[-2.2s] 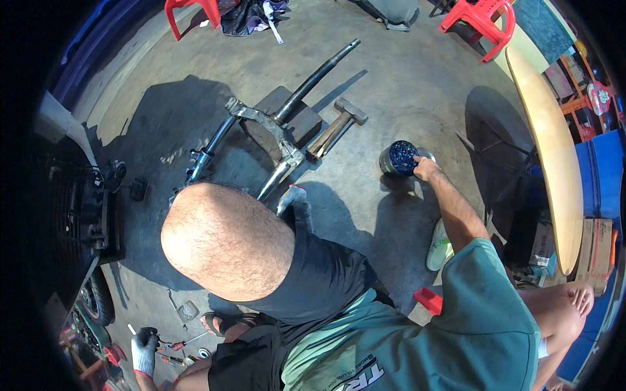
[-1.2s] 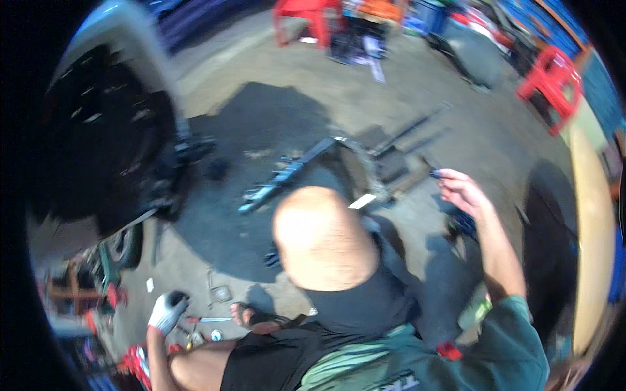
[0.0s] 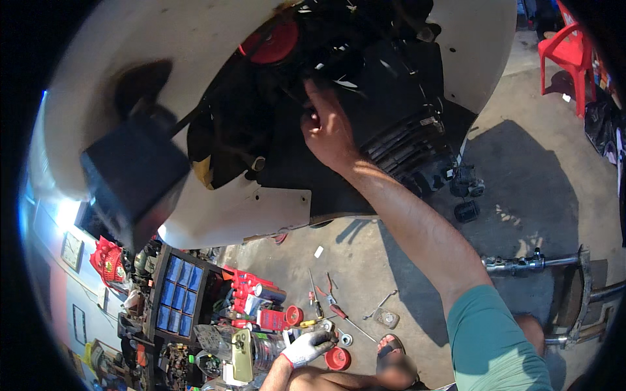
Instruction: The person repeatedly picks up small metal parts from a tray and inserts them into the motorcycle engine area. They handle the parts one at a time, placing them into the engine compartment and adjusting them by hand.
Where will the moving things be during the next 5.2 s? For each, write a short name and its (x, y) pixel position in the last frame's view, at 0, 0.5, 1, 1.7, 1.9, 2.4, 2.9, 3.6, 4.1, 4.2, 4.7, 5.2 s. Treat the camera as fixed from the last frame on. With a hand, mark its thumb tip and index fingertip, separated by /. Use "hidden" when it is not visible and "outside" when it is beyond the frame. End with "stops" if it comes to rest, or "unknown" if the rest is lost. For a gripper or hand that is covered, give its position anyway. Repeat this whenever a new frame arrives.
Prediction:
right hand: (308, 116)/(307, 78) (303, 117)/(293, 78) (305, 116)/(291, 81) (310, 110)/(295, 77) (307, 112)/(293, 79) (306, 110)/(291, 80) (307, 110)/(293, 78) (306, 112)/(291, 79) (307, 108)/(294, 76) (306, 109)/(291, 77) (306, 110)/(293, 76) (295, 115)/(287, 82)

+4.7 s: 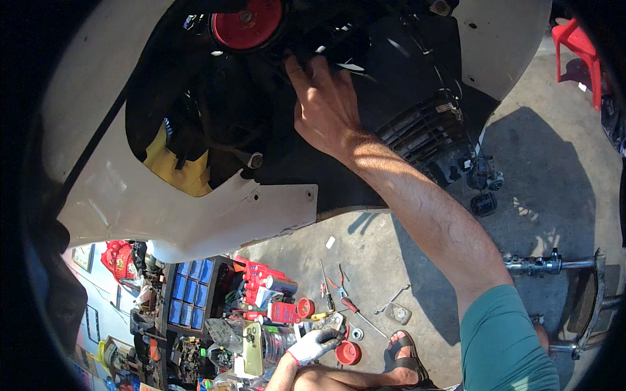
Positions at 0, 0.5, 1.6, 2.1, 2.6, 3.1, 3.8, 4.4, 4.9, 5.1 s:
left hand: (339, 343)/(341, 338) (338, 343)/(340, 339) (338, 344)/(341, 341) (340, 342)/(341, 339) (341, 341)/(342, 336) (333, 341)/(336, 334) (291, 329)/(297, 320) (385, 325)/(388, 321) (393, 331)/(396, 327) (393, 332)/(396, 328)
right hand: (308, 96)/(291, 59) (295, 103)/(284, 66) (260, 97)/(266, 60) (281, 88)/(293, 51) (303, 115)/(309, 80) (367, 257)/(358, 238) (411, 298)/(403, 290) (415, 313)/(409, 304) (404, 320)/(399, 309) (404, 321)/(399, 309)

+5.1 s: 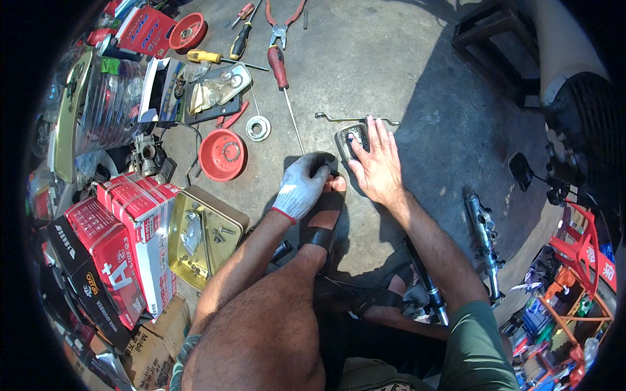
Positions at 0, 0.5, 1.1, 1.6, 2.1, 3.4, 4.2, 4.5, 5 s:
clump of greasy steel bearing balls: hidden hidden (363, 135) (384, 146) (538, 178) hidden hidden hidden hidden
left hand: (325, 168)/(327, 160) (322, 168)/(325, 159) (326, 168)/(327, 160) (330, 167)/(333, 158) (322, 146)/(330, 129) (240, 185)/(239, 150) (252, 172)/(252, 145) (261, 177)/(259, 152) (255, 174)/(254, 148)
right hand: (352, 163)/(355, 139) (350, 161)/(353, 137) (372, 154)/(368, 137) (392, 165)/(384, 146) (521, 213)/(532, 172) unknown

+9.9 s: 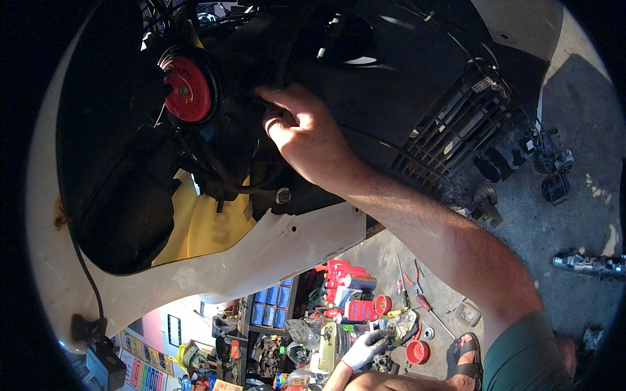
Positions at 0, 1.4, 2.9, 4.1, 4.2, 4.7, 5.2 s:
right hand: (266, 122)/(250, 96) (278, 127)/(262, 94) (277, 144)/(261, 101) (257, 145)/(248, 98) (267, 136)/(261, 92) (281, 135)/(274, 90) (270, 152)/(266, 107)

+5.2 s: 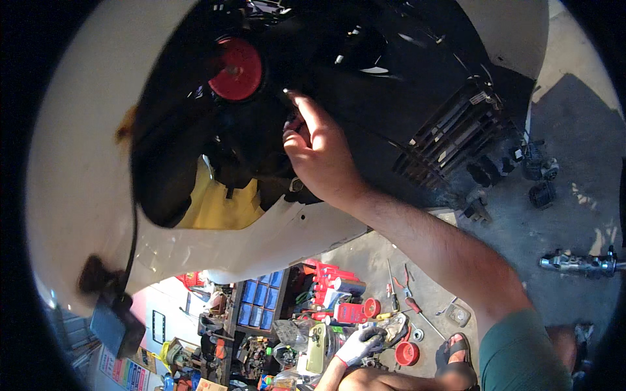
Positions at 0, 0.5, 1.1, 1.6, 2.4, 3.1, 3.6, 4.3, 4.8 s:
clump of greasy steel bearing balls: hidden hidden hidden hidden hidden (463, 306) (459, 302) (429, 290) (415, 231)
left hand: (380, 338)/(384, 333) (373, 346)/(374, 337) (367, 356)/(370, 348) (365, 361)/(367, 354) (368, 369)/(374, 354) (372, 368)/(374, 350) (361, 365)/(356, 348) (371, 353)/(373, 346) (386, 354)/(391, 346)
right hand: (292, 141)/(291, 100) (406, 259)/(398, 241) (479, 309)/(473, 301) (468, 316)/(463, 307) (463, 317)/(461, 304) (470, 309)/(463, 302) (463, 307)/(458, 304) (437, 298)/(433, 289) (425, 251)/(418, 226)

